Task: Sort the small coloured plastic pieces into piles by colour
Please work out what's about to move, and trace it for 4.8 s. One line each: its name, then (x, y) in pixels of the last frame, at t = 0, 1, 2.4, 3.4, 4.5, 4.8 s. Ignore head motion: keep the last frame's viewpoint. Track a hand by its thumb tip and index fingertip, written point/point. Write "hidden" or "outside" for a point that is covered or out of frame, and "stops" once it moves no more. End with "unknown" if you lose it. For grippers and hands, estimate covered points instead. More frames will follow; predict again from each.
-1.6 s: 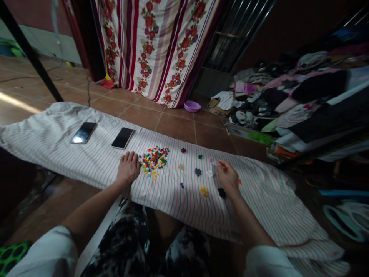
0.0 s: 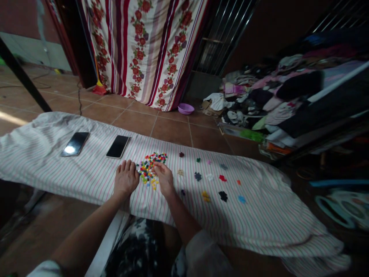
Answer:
small orange plastic piece: (154, 163) hidden (241, 184) stops

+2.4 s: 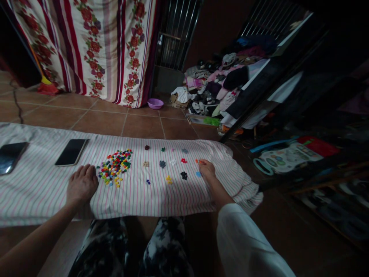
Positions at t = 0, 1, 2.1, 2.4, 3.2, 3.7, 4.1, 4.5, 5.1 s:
right hand: (199, 164)/(198, 161) (155, 177)/(153, 174) (122, 177)/(114, 176) (117, 180)/(109, 180) (128, 160)/(123, 159) (121, 160)/(119, 161) stops

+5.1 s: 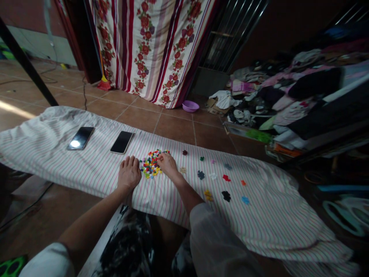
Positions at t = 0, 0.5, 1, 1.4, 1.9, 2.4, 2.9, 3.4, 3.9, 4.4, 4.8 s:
small red plastic piece: (157, 158) (160, 162) (176, 172) (196, 175) (228, 179) (229, 179) (229, 179) (229, 179) hidden hidden hidden
right hand: (160, 160)/(158, 160) (162, 164)/(162, 163) (175, 174)/(175, 173) (196, 179)/(193, 176) (226, 182)/(223, 179) (234, 182)/(229, 179) (231, 181)/(226, 177) (232, 182)/(227, 175) (229, 178)/(223, 172) (185, 167)/(179, 165) (161, 164)/(156, 163)

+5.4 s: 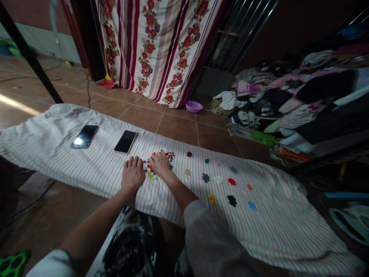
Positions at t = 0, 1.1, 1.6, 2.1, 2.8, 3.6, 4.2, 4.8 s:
small pink plastic piece: hidden (157, 158) (190, 158) (203, 161) (219, 165) hidden hidden hidden
right hand: (150, 160)/(151, 160) (160, 160)/(157, 158) (193, 162)/(188, 159) unknown

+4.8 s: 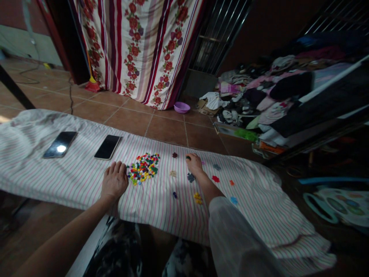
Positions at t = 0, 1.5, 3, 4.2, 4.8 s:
small pink plastic piece: hidden hidden (151, 158) (204, 163) (202, 161)
right hand: (188, 160)/(184, 157) (149, 159)/(145, 159) (155, 161)/(149, 160) (205, 165)/(201, 161) (201, 162)/(199, 160)

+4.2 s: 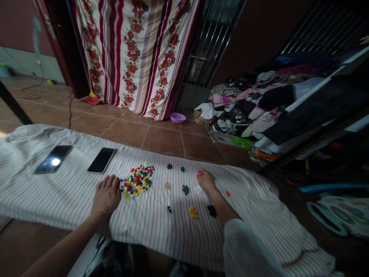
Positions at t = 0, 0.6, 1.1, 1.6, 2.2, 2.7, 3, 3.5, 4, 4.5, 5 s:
small pink plastic piece: hidden hidden hidden hidden hidden (124, 176) (129, 172) (153, 170) (197, 172) stops
right hand: (200, 176)/(196, 172) (196, 173)/(194, 171) (194, 173)/(192, 169) (181, 164)/(178, 162) (124, 178)/(124, 177) (125, 176)/(124, 178) (129, 175)/(128, 174) (155, 173)/(152, 171) (198, 175)/(194, 171) stops

